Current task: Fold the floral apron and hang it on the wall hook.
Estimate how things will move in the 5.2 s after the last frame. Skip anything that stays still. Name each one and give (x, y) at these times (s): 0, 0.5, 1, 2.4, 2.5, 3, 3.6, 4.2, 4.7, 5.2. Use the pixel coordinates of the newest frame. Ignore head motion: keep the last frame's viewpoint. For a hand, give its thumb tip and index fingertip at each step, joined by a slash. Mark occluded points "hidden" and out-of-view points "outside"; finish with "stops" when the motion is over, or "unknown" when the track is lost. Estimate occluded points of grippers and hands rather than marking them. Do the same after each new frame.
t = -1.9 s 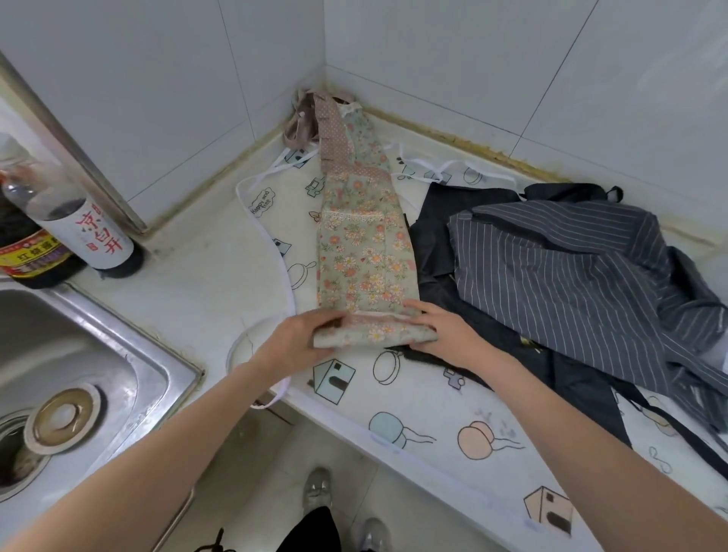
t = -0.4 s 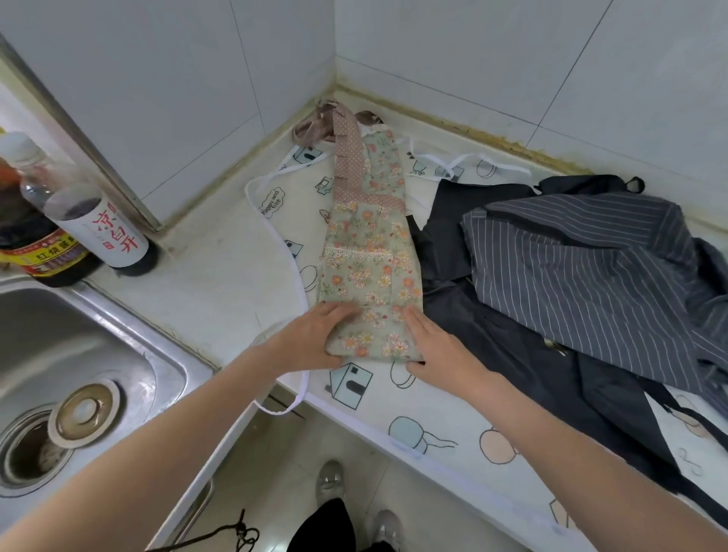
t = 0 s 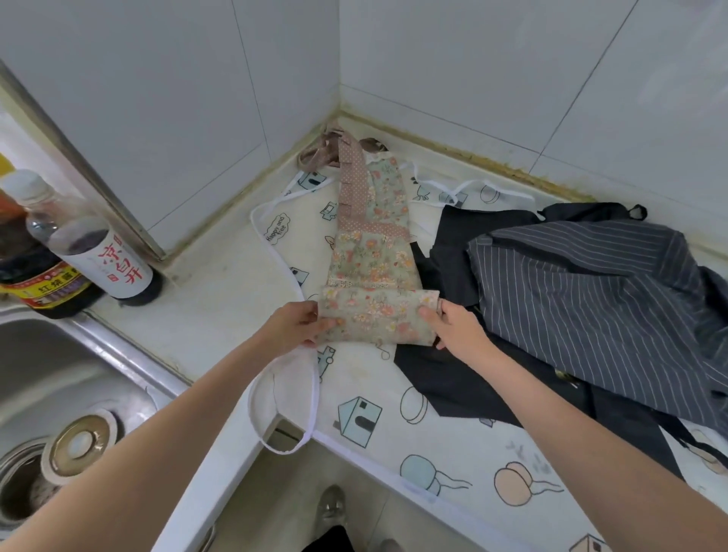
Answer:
floral apron with pink dotted straps: (373, 256) (369, 254) (368, 249) (356, 260) (356, 260) (450, 274) (569, 359) (565, 355) (566, 350) (574, 343)
left hand: (334, 323)/(331, 316) (331, 312)/(318, 276) (356, 299)/(351, 270) (305, 258)/(305, 296) (306, 259)/(315, 298) (416, 226)/(418, 225) (645, 241)/(640, 187) (532, 447)/(575, 396) (495, 464)/(536, 390) (562, 381)/(547, 361)
right hand: (418, 304)/(417, 311) (417, 282)/(422, 300) (422, 356)/(407, 310) (360, 246)/(373, 259) (360, 243)/(368, 257) (476, 244)/(469, 240) (577, 395)/(594, 387) (574, 412)/(566, 380) (557, 441)/(557, 384) (569, 416)/(573, 399)

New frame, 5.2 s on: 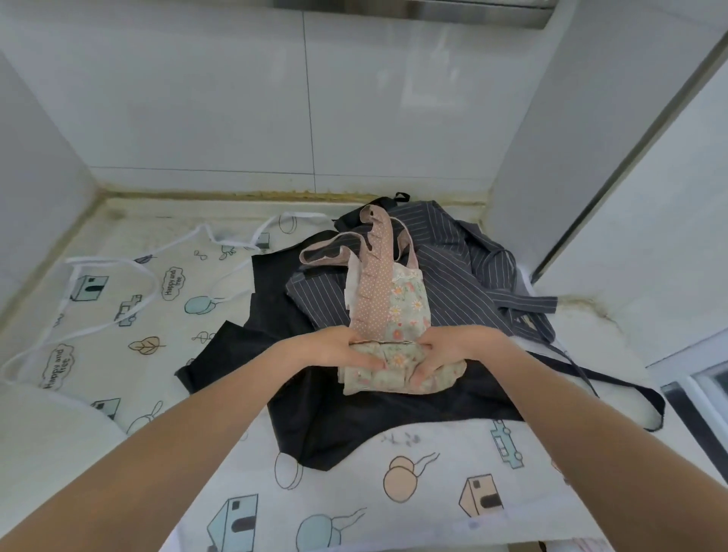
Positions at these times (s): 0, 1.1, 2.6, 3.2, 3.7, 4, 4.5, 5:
floral apron with pink dotted straps: (389, 324) (379, 304) (382, 285) (397, 290) (385, 287) (371, 260) (395, 214) (394, 168)
left hand: (388, 363)/(381, 347) (353, 291)/(347, 290) (367, 284)/(355, 263) (371, 292)/(367, 276) (386, 287)/(377, 264) (367, 258)/(369, 239) (373, 210)/(385, 188) (371, 158)/(386, 159)
right hand: (407, 387)/(412, 367) (387, 344)/(373, 312) (380, 231)/(375, 231) (418, 289)/(399, 268) (411, 277)/(442, 281) (403, 253)/(404, 265) (441, 203)/(420, 205) (437, 159)/(424, 161)

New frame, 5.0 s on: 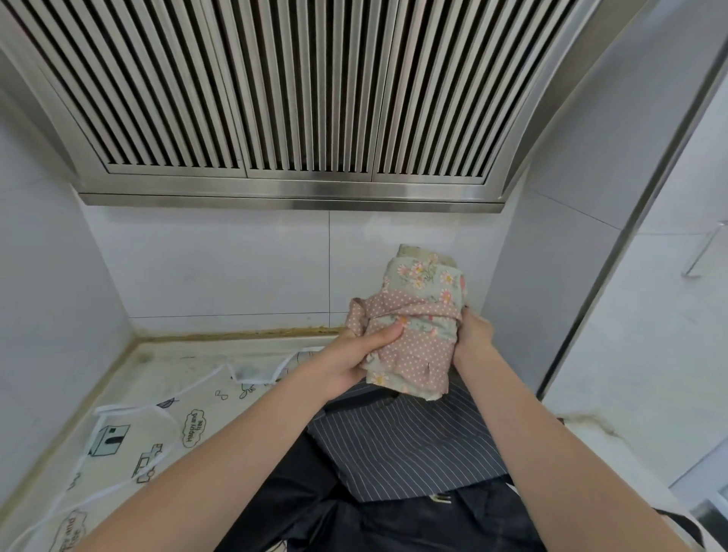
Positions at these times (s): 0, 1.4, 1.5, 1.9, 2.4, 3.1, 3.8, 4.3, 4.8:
floral apron with pink dotted straps: (415, 324) (409, 356) (406, 361) (360, 284) (372, 268) (363, 269) (376, 286) (380, 290) (384, 314)
left hand: (410, 334)/(409, 320) (396, 334)/(401, 306) (389, 339)/(398, 309) (341, 266)/(338, 272) (349, 260)/(345, 269) (350, 265)/(337, 273) (344, 279)/(350, 274) (356, 279)/(359, 266) (357, 298)/(368, 280)
right hand: (444, 311)/(434, 312) (386, 319)/(388, 314) (389, 303)/(390, 318) (428, 326)/(413, 309) (383, 331)/(379, 329) (410, 256)/(403, 257) (420, 263)/(415, 261) (402, 277)/(412, 274) (417, 300)/(428, 315)

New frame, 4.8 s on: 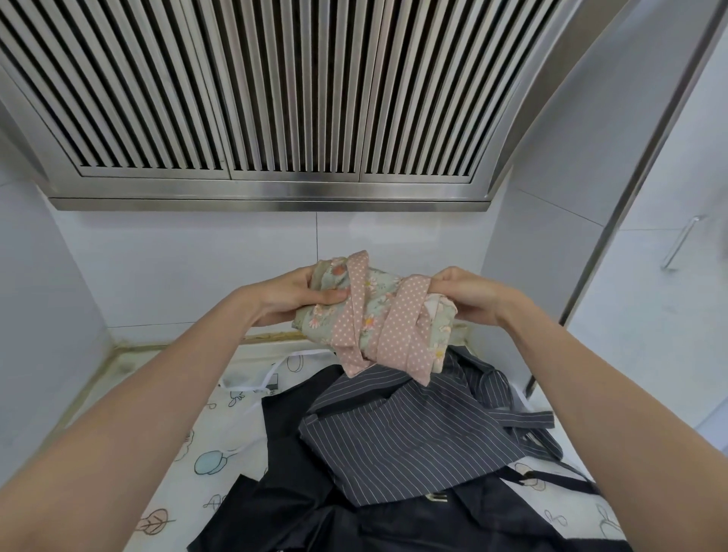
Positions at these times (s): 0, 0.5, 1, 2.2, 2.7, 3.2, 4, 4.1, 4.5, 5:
floral apron with pink dotted straps: (378, 316) (376, 340) (383, 370) (414, 329) (453, 339) (468, 320) outside outside outside outside
left hand: (351, 301)/(360, 282) (347, 330)/(360, 311) (377, 352)/(387, 329) (383, 333)/(387, 308) (418, 329)/(434, 299) (438, 315)/(442, 278) outside outside outside outside
right hand: (410, 301)/(422, 316) (380, 295)/(381, 310) (393, 322)/(409, 328) (456, 246)/(439, 224) (498, 241)/(496, 247) (517, 223)/(516, 246) outside outside outside outside

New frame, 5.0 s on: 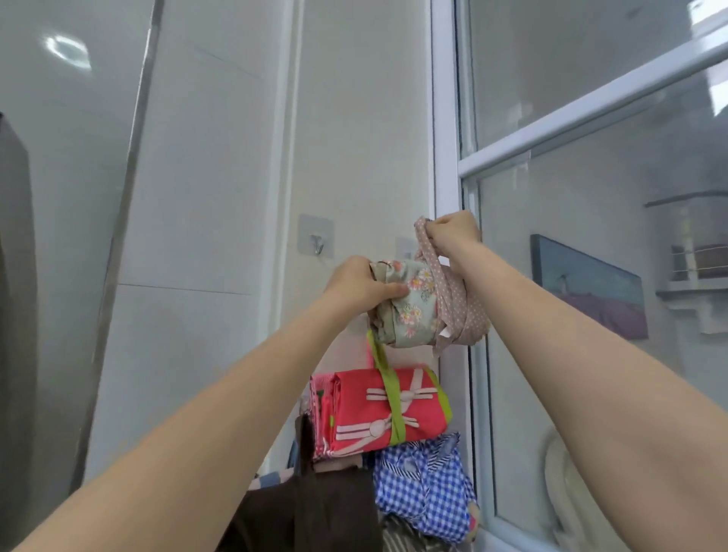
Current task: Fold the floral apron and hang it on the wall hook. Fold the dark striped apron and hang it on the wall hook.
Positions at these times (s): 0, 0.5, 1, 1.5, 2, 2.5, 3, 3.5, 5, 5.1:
floral apron with pink dotted straps: (429, 302) (428, 307) (418, 316) (420, 324) (420, 344) (429, 345) hidden hidden hidden hidden
left hand: (410, 292)/(384, 291) (413, 296)/(388, 290) (406, 303)/(382, 294) (407, 313)/(383, 309) (403, 327)/(375, 304) (368, 336)/(354, 308) unknown
right hand: (420, 223)/(424, 240) (436, 226)/(441, 240) (430, 231)/(439, 247) (424, 249)/(425, 253) (422, 285)/(422, 296) (362, 283)/(346, 286) outside unknown

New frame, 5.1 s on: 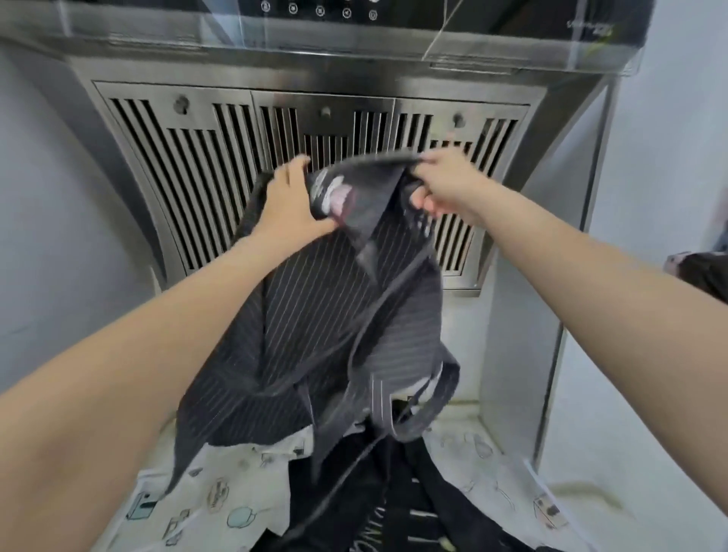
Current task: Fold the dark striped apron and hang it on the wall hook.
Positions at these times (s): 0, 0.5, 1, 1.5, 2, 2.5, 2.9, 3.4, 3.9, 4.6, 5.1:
dark striped apron: (330, 319) (391, 388) (376, 354) (545, 326) (376, 511) (389, 547) outside (390, 512) (390, 527) (385, 534) (393, 527)
left hand: (342, 218)/(306, 161) (370, 157)/(371, 185) (373, 128)/(369, 153) (518, 115)/(506, 145) (218, 450)/(220, 460) (333, 496)/(342, 463) (366, 509)/(380, 484) (306, 416)/(301, 415) outside outside outside
right hand: (421, 165)/(405, 170) (418, 235)/(435, 235) (441, 258)/(448, 253) (592, 72)/(572, 81) (278, 396)/(281, 377) (396, 479)/(403, 466) (451, 506)/(429, 472) (434, 424)/(428, 398) (394, 492)/(387, 485) outside outside

